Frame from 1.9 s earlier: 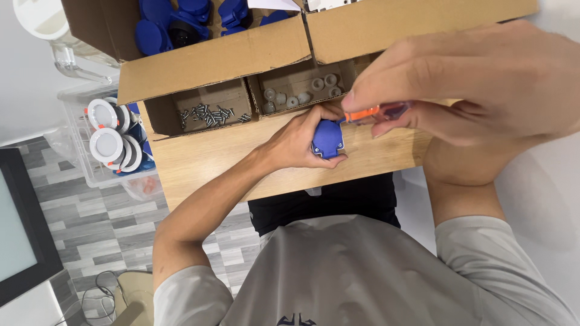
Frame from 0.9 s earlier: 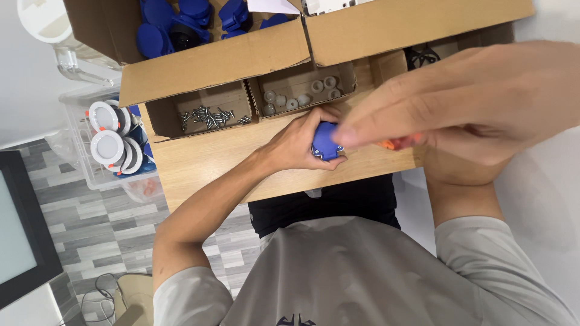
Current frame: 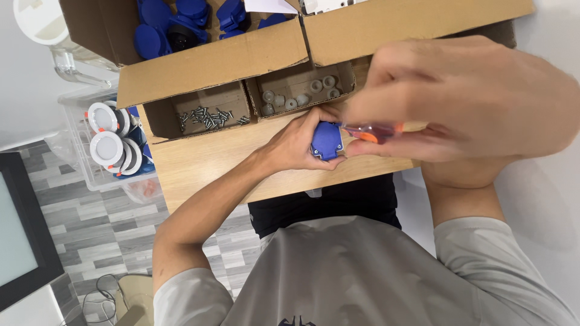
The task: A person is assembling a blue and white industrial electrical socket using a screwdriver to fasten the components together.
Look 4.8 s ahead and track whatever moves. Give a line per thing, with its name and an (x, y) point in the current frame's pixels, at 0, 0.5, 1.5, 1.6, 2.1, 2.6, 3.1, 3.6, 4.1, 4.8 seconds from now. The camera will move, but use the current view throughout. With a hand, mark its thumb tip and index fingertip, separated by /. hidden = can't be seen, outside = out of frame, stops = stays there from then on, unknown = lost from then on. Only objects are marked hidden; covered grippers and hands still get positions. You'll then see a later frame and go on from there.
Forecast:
orange-handled screwdriver: (357, 130) (367, 131) (356, 115) (364, 127) (362, 123) (366, 124) (365, 127) (357, 119) (360, 112) (363, 118)
right hand: (369, 149)/(373, 125) (417, 109)/(351, 139) (393, 119)/(337, 88) (417, 111)/(346, 113) (393, 129)/(361, 119) (371, 136)/(322, 130) (421, 113)/(357, 133) (354, 150)/(352, 110) (390, 138)/(362, 124) (381, 144)/(363, 121)

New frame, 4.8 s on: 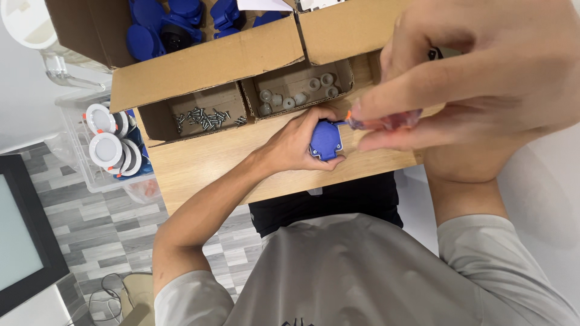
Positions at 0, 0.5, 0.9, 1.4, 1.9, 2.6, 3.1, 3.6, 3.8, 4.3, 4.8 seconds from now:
blue and white industrial socket: (325, 140) (325, 140) (325, 140) (326, 142) (326, 140) (326, 141) (328, 143) (330, 139) (330, 140) (330, 144) (326, 153)
orange-handled screwdriver: (360, 120) (374, 133) (362, 132) (366, 135) (363, 128) (360, 122) (352, 105) (361, 95) (345, 105) (371, 113) (390, 136)
left hand: (342, 167)/(335, 123) (342, 168)/(335, 124) (342, 167)/(336, 124) (342, 166)/(334, 119) (342, 167)/(334, 123) (340, 168)/(334, 124) (345, 162)/(333, 120) (352, 163)/(333, 122) (353, 165)/(332, 125) (354, 169)/(330, 130) (352, 174)/(330, 143)
right hand: (379, 145)/(360, 123) (404, 131)/(344, 139) (379, 156)/(371, 140) (405, 120)/(339, 105) (376, 121)/(353, 126) (352, 148)/(376, 106) (325, 113)/(383, 112) (328, 108)/(372, 94) (323, 132)/(335, 96) (372, 125)/(366, 109) (382, 155)/(382, 139)

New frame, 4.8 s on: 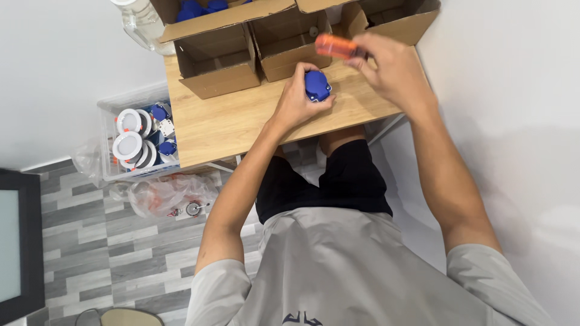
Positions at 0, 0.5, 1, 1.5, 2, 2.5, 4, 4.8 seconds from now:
blue and white industrial socket: (316, 87) (298, 115) (296, 114) (297, 113) (300, 113) (300, 108) (306, 94) (312, 95)
orange-handled screwdriver: (359, 52) (363, 75) stops
left hand: (337, 105)/(319, 79) (320, 131)/(303, 105) (317, 130)/(301, 104) (323, 130)/(303, 98) (325, 140)/(295, 100) (322, 126)/(299, 96) (304, 105)/(299, 84) (316, 113)/(307, 84)
right hand: (354, 62)/(352, 49) (347, 87)/(356, 78) (348, 86)/(349, 74) (349, 85)/(351, 65) (351, 89)/(361, 56) (333, 90)/(341, 71) (319, 115)/(313, 86) (319, 119)/(312, 78)

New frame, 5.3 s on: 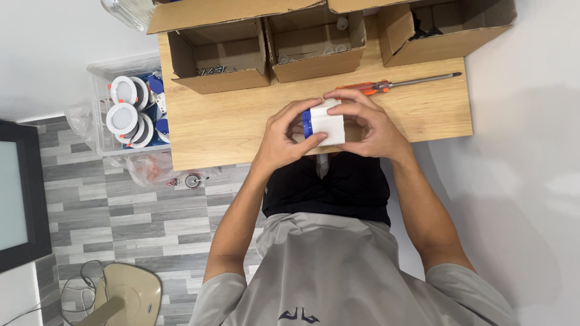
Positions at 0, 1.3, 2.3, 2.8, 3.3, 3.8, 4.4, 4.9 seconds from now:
blue and white industrial socket: (324, 123) (325, 123) (298, 129) (123, 154) (104, 151) (157, 127) (171, 130) hidden
left hand: (327, 141)/(320, 103) (330, 147)/(324, 108) (327, 148)/(306, 99) (138, 156)/(122, 138) (93, 141)/(98, 139) (172, 122)/(155, 114) (187, 129)/(169, 116) (90, 35)/(60, 22)
right hand: (333, 150)/(328, 112) (331, 153)/(336, 112) (305, 154)/(308, 125) (315, 146)/(319, 127) (313, 138)/(318, 126) (311, 133)/(316, 129) (314, 131)/(317, 130) (316, 136)/(320, 133)

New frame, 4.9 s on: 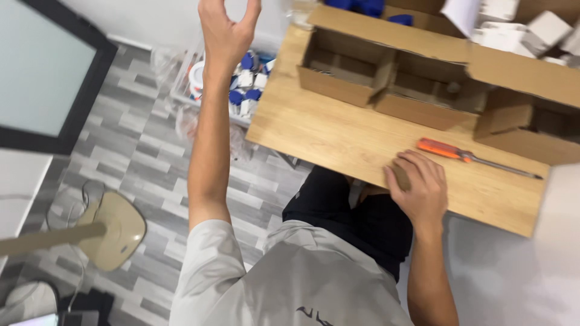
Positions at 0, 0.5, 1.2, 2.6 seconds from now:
left hand: (263, 2)/outside (419, 9)/outside (378, 7)/outside (410, 170)/(395, 167)
right hand: (393, 167)/(399, 166) (398, 169)/(405, 169) (399, 168)/(406, 166) (432, 169)/(437, 165)

